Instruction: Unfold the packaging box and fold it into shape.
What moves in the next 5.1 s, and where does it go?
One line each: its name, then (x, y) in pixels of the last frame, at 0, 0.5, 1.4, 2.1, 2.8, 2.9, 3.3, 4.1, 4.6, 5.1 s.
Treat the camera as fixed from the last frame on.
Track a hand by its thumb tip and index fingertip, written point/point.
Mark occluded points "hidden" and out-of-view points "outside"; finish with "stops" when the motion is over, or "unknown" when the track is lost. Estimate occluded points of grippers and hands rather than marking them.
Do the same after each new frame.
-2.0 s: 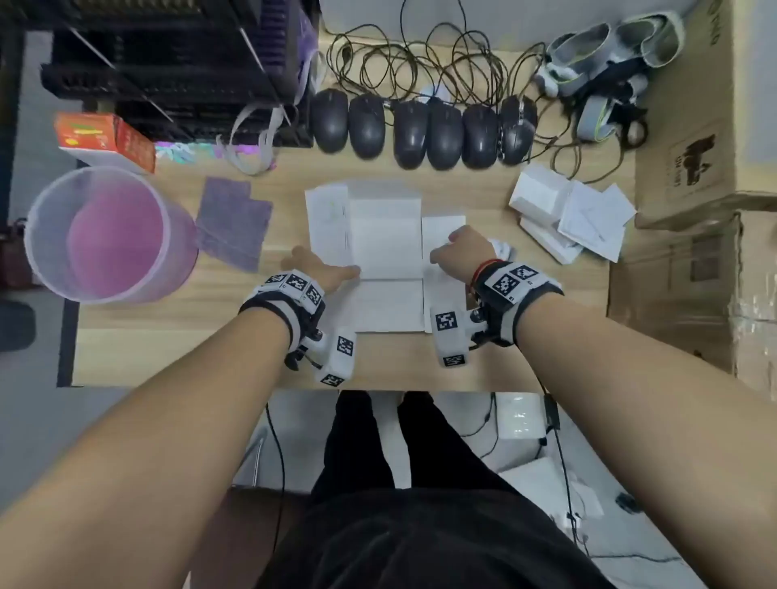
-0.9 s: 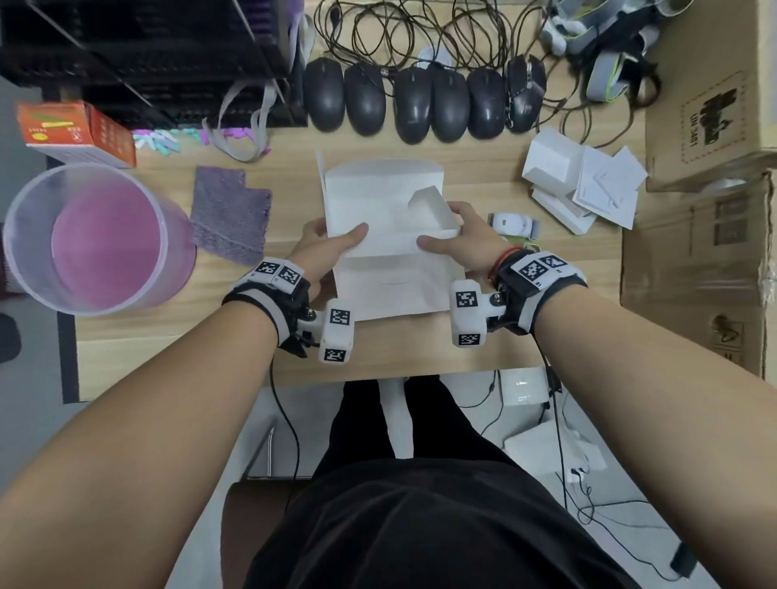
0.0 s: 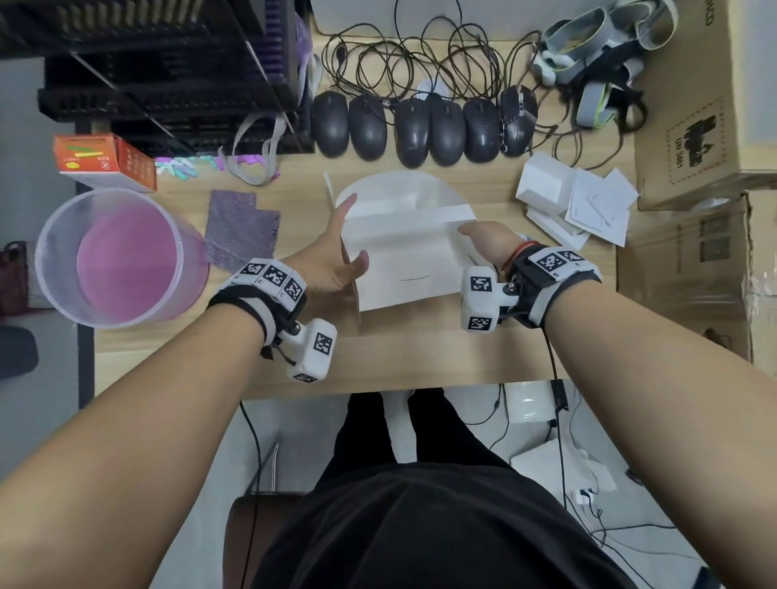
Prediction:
white cardboard packaging box: (406, 239) (410, 245) (397, 245) (400, 233) (406, 228) (402, 225) (398, 218) (395, 218) (403, 246) (391, 243)
left hand: (390, 254)/(358, 204) (357, 316)/(360, 240) (368, 305)/(344, 287) (379, 258)/(327, 254) (377, 258)/(356, 274) (380, 251)/(364, 265) (394, 244)/(374, 252) (401, 275)/(376, 268) (386, 273)/(379, 237) (402, 253)/(382, 246)
right hand: (455, 222)/(462, 235) (475, 265)/(476, 278) (465, 231)/(482, 248) (473, 261)/(489, 236) (497, 232)/(495, 204) (484, 231)/(478, 208) (427, 206)/(451, 188) (448, 226)/(442, 216) (442, 232)/(457, 208) (443, 245)/(474, 230)

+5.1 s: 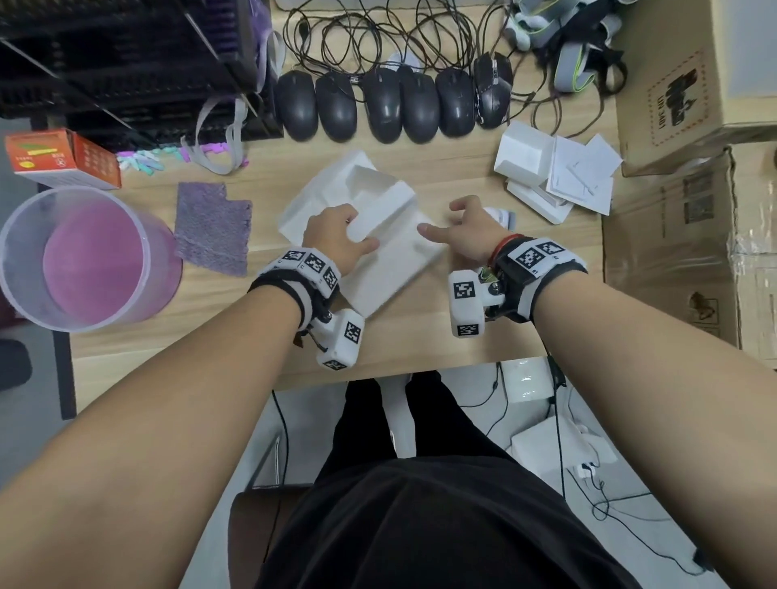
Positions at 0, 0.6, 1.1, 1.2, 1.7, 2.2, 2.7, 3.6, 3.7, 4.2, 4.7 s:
white cardboard packaging box: (367, 226) (347, 220) (341, 217) (341, 218) (343, 219) (340, 221) (339, 220) (339, 223) (339, 222) (330, 223) (350, 181)
left hand: (378, 236)/(357, 230) (374, 205)/(369, 219) (375, 216)/(374, 220) (378, 221)/(374, 219) (373, 224)/(373, 217) (381, 224)/(370, 216) (382, 219)/(369, 186) (374, 207)/(361, 170) (372, 206)/(359, 169) (382, 246)/(354, 175) (382, 246)/(390, 217)
right hand: (419, 224)/(453, 208) (391, 217)/(394, 216) (381, 230)/(370, 215) (383, 230)/(373, 215) (384, 234)/(374, 230) (382, 227)/(377, 220) (390, 230)/(379, 221) (387, 195)/(382, 166) (386, 197)/(381, 166) (385, 187)/(380, 202) (416, 195)/(420, 203)

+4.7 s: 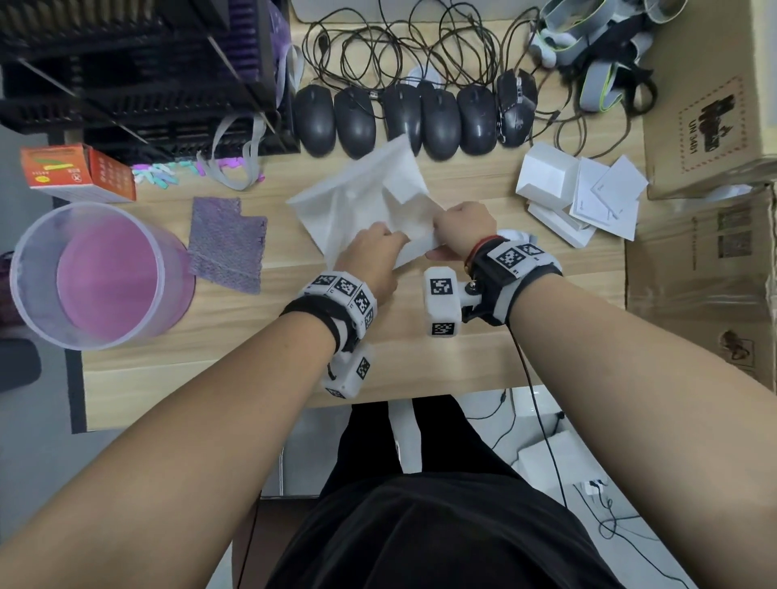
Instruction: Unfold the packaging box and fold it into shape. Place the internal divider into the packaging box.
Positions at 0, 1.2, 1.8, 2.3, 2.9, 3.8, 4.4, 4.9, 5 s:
white cardboard packaging box: (368, 202) (395, 225) (384, 195) (402, 210) (405, 215) (388, 237) (418, 241) (396, 244) (384, 242)
folded white cardboard divider: (548, 175) (548, 175) (552, 166) (548, 148) (416, 108) (360, 180) (388, 246) (378, 268) (364, 264)
left hand: (398, 268)/(407, 238) (337, 230)/(340, 258) (333, 245)/(331, 230) (347, 229)/(341, 229) (359, 210)/(353, 231) (341, 210)/(343, 236) (365, 228)/(360, 250) (330, 284)/(332, 254) (324, 285)/(325, 256)
right hand: (436, 218)/(440, 227) (462, 217)/(459, 243) (502, 184)/(527, 182) (563, 176)/(550, 173) (440, 126)/(451, 151) (380, 196)/(397, 211) (387, 269)/(395, 276) (416, 249)/(408, 242) (417, 254)/(414, 247)

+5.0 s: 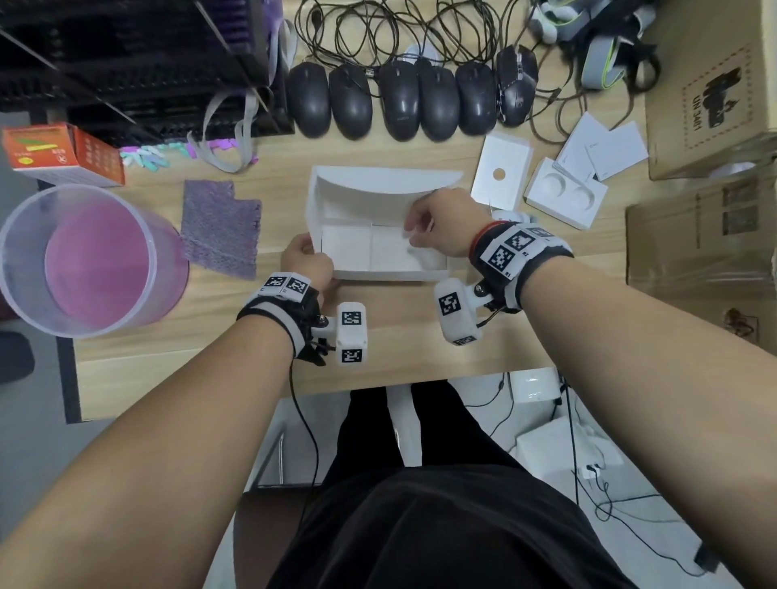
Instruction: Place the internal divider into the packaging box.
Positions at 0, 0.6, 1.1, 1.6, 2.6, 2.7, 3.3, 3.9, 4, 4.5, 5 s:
white cardboard packaging box: (382, 225) (388, 222) (389, 223) (393, 226) (404, 186) (399, 183) (399, 189) (396, 189) (396, 190) (396, 187) (387, 192)
left hand: (322, 270)/(322, 240) (353, 255)/(335, 240) (349, 263)/(337, 265) (364, 253)/(339, 257) (381, 239)/(365, 206) (386, 244)/(367, 210) (376, 238)/(366, 204) (372, 230)/(347, 210) (370, 228)/(347, 210) (375, 225)/(352, 204) (433, 244)/(413, 217)
right hand: (416, 235)/(413, 229) (380, 231)/(389, 236) (391, 219)/(394, 225) (384, 250)/(398, 240) (422, 248)/(416, 233) (424, 239)/(414, 219) (422, 252)/(416, 213) (446, 239)/(444, 211) (443, 239)/(440, 209) (442, 249)/(440, 210) (441, 251)/(435, 215)

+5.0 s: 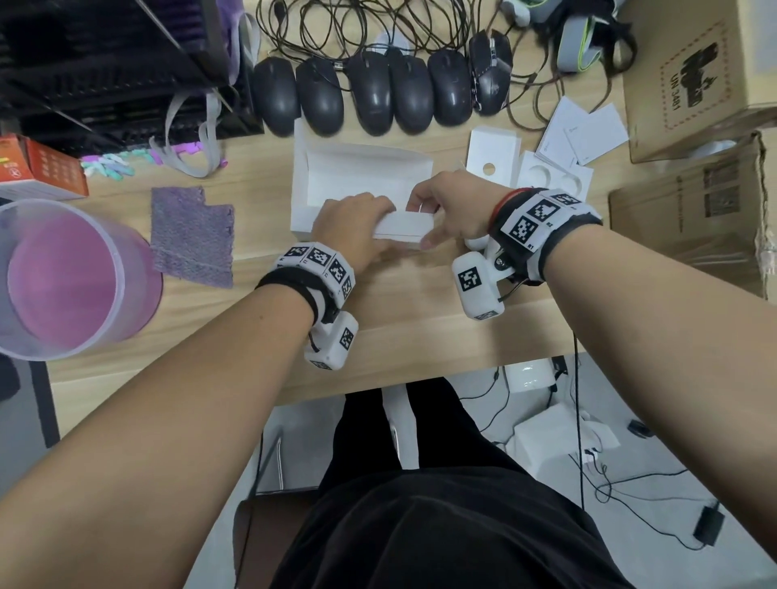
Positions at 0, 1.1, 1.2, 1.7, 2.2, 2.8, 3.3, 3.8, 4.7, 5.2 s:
white cardboard packaging box: (362, 191) (352, 235) (352, 232) (340, 210) (331, 218) (355, 211) (358, 201) stops
white cardboard insert with a hole: (492, 159) (492, 159) (492, 159) (492, 159) (492, 159) (492, 159) (490, 154) (490, 139) (382, 233) (385, 244)
left hand: (412, 242)/(391, 215) (317, 273)/(324, 265) (336, 265)/(323, 255) (344, 261)/(318, 188) (326, 270)/(353, 264) (316, 279)/(343, 211) (325, 279)/(344, 206) (324, 278)/(346, 205) (326, 279)/(344, 204) (357, 252)/(346, 203)
right hand: (421, 248)/(414, 211) (412, 252)/(401, 224) (386, 262)/(391, 216) (376, 232)/(388, 158) (398, 169)/(393, 177) (405, 192)/(410, 181) (467, 176)/(486, 179) (467, 178)/(477, 176) (416, 249)/(419, 256) (410, 261)/(416, 257)

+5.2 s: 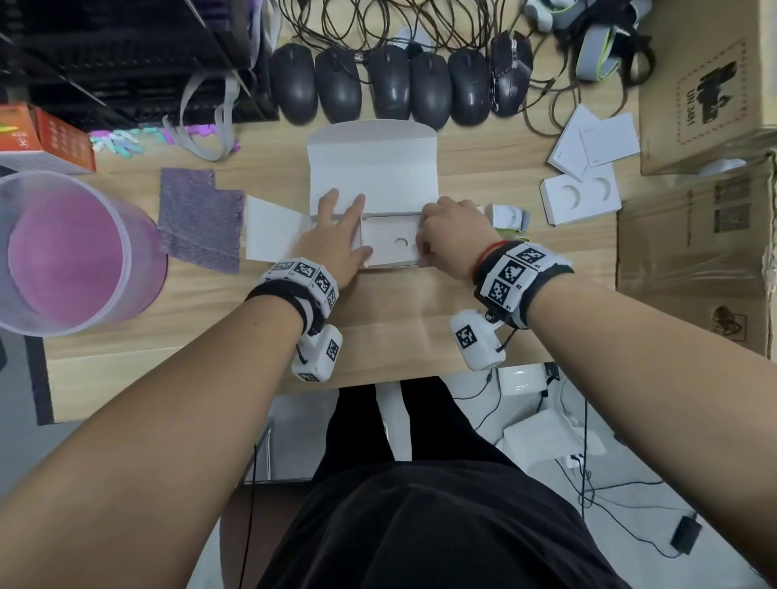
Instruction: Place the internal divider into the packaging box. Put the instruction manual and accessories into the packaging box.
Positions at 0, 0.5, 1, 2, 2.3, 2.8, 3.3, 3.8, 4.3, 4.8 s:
white cardboard packaging box: (371, 198) (373, 200) (377, 196) (378, 195) (377, 196) (378, 196) (376, 215) (376, 215) (376, 215) (376, 190)
white instruction leaflets: (594, 141) (594, 141) (594, 141) (589, 139) (583, 144) (537, 97) (378, 159) (380, 147) (407, 162) (393, 180)
left hand: (366, 246)/(358, 196) (373, 255)/(362, 194) (397, 259)/(373, 191) (397, 260)/(375, 186) (396, 258)/(375, 186) (391, 245)/(372, 185) (346, 195)/(368, 194) (352, 179)/(363, 173) (381, 186)/(392, 176) (369, 259)/(382, 243)
right hand: (420, 258)/(425, 255) (417, 260)/(436, 266) (535, 148)/(535, 155) (553, 173)/(551, 165) (540, 178)/(585, 128) (570, 96)/(569, 97) (402, 146)/(407, 162) (425, 147)/(408, 184) (400, 151)/(385, 164) (383, 209)/(386, 182)

